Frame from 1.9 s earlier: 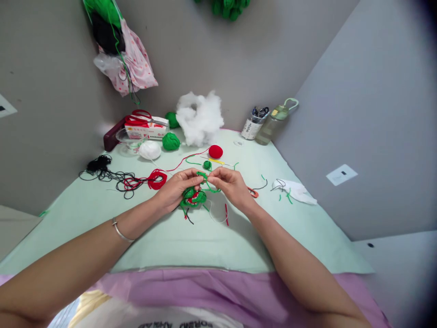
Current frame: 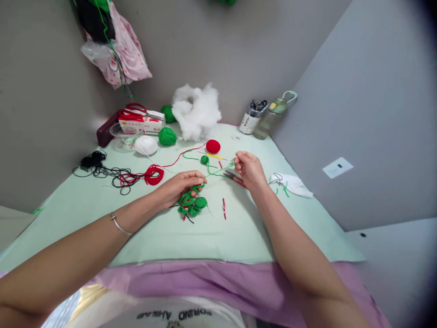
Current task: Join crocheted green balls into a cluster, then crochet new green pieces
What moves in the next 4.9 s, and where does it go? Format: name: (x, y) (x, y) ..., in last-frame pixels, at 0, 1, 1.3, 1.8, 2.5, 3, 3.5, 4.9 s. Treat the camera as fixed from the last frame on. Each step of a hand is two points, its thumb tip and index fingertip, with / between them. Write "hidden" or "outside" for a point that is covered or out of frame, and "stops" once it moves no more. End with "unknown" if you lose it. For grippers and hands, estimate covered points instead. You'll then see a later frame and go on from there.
orange thread snips: (234, 178) (215, 174) (206, 177) (203, 176) (201, 176) (223, 178) (246, 180) (246, 180)
left hand: (207, 181)/(206, 184) (202, 170)/(199, 172) (200, 167)/(200, 170) (203, 170)/(202, 173) (202, 171)/(202, 173) (195, 164)/(196, 163) (194, 167)/(192, 167) (166, 146)/(165, 141)
right hand: (234, 152)/(237, 156) (218, 176)/(214, 183) (210, 176)/(215, 190) (202, 176)/(203, 188) (200, 178)/(201, 183) (229, 166)/(227, 173) (212, 176)/(209, 178) (224, 159)/(224, 162)

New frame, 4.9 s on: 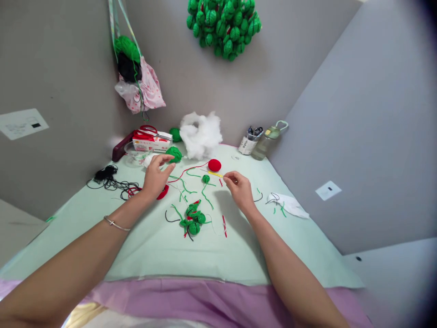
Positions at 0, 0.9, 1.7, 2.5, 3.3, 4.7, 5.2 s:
left hand: (174, 164)/(174, 159) (197, 181)/(197, 181) (207, 186)/(210, 194) (193, 172)/(199, 177) (199, 189)/(207, 179) (196, 191)/(206, 183) (195, 192)/(205, 182)
right hand: (225, 178)/(224, 180) (207, 183)/(205, 184) (211, 176)/(211, 178) (209, 183)/(207, 184) (205, 186)/(201, 190) (206, 187)/(203, 192) (205, 187)/(203, 193)

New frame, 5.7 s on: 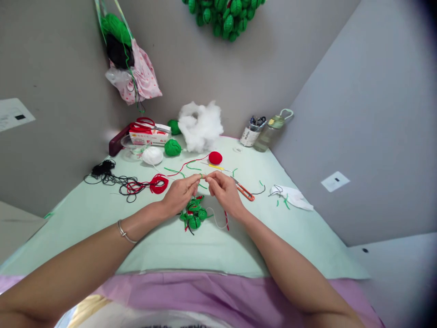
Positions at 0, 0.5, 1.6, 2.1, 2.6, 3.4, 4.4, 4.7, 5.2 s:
left hand: (200, 182)/(205, 185) (196, 183)/(206, 174) (201, 183)/(208, 185) (199, 178)/(205, 178) (201, 185)/(209, 182) (200, 186)/(208, 179) stops

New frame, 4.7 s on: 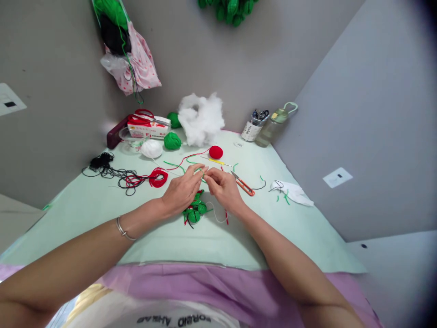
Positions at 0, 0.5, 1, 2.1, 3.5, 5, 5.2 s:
small green crocheted ball: hidden hidden hidden (191, 187) (190, 186) (208, 187) (215, 189)
metal yarn needle: hidden hidden (205, 176) (202, 175) (208, 172) (225, 166) (233, 158)
left hand: (199, 180)/(209, 171) (197, 181)/(207, 173) (197, 182)/(207, 176) (203, 173)/(201, 174) (200, 174)/(195, 177) (201, 186)/(202, 183) (201, 198)/(202, 195)
right hand: (206, 175)/(204, 181) (206, 176)/(205, 182) (205, 176)/(206, 182) (204, 178)/(203, 182) (210, 173)/(209, 177) (228, 159)/(230, 163) (234, 155)/(235, 158)

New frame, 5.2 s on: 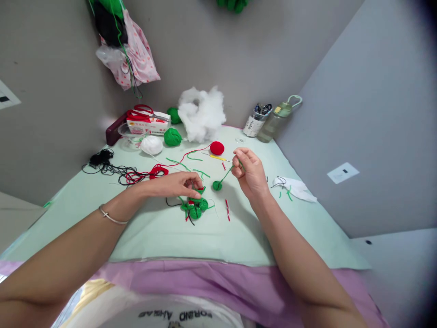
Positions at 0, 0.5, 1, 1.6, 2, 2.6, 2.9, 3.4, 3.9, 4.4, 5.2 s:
green and red crocheted cluster: (195, 205) (198, 195) (200, 185) (201, 182) (197, 181) (194, 183) (194, 184) (194, 185) stops
small green crocheted ball: (216, 186) (215, 181) (214, 181) (212, 181) (212, 180) (213, 178) (211, 179) stops
metal yarn needle: (235, 154) (221, 161) hidden hidden hidden (219, 161) (209, 170) stops
left hand: (201, 195)/(202, 192) (205, 182)/(202, 186) (205, 171)/(200, 177) (205, 173)/(203, 172) (205, 170)/(201, 169) (204, 170)/(200, 173) (205, 171)/(201, 174) (206, 171)/(202, 175) stops
right hand: (235, 150)/(236, 154) (221, 160)/(224, 162) (207, 173)/(206, 169) (211, 172)/(212, 172) (207, 174)/(210, 174) (220, 161)/(222, 162) (212, 167)/(214, 167) (210, 170)/(212, 171) (209, 170)/(211, 172) (209, 173)/(205, 177) (207, 172)/(207, 174)

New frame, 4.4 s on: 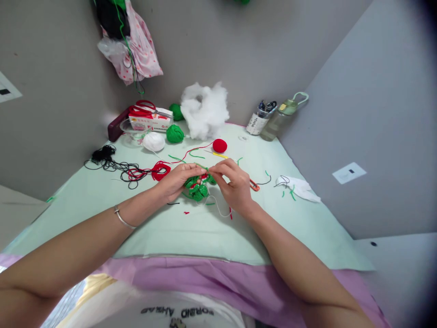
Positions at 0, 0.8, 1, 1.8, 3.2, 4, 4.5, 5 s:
green and red crocheted cluster: (197, 187) (198, 186) (196, 182) (196, 185) (198, 199) (196, 207) (203, 198) (198, 184)
small green crocheted ball: (212, 179) (214, 180) (214, 179) hidden (213, 198) (217, 206) (217, 185) (200, 162)
metal yarn needle: (208, 170) (209, 168) (211, 166) (208, 171) (229, 158) (230, 171) (232, 155) (232, 148)
left hand: (209, 170)/(203, 176) (211, 168)/(206, 175) (209, 165)/(204, 171) (210, 168)/(205, 171) (216, 188)/(212, 192) (216, 198)/(209, 200) (212, 184)/(212, 189) (209, 166)/(211, 162)
right hand: (213, 171)/(208, 174) (211, 169)/(210, 172) (215, 167)/(212, 170) (209, 170)/(210, 175) (228, 155)/(228, 160) (230, 155)/(231, 162) (236, 154)/(236, 153) (233, 154)/(231, 153)

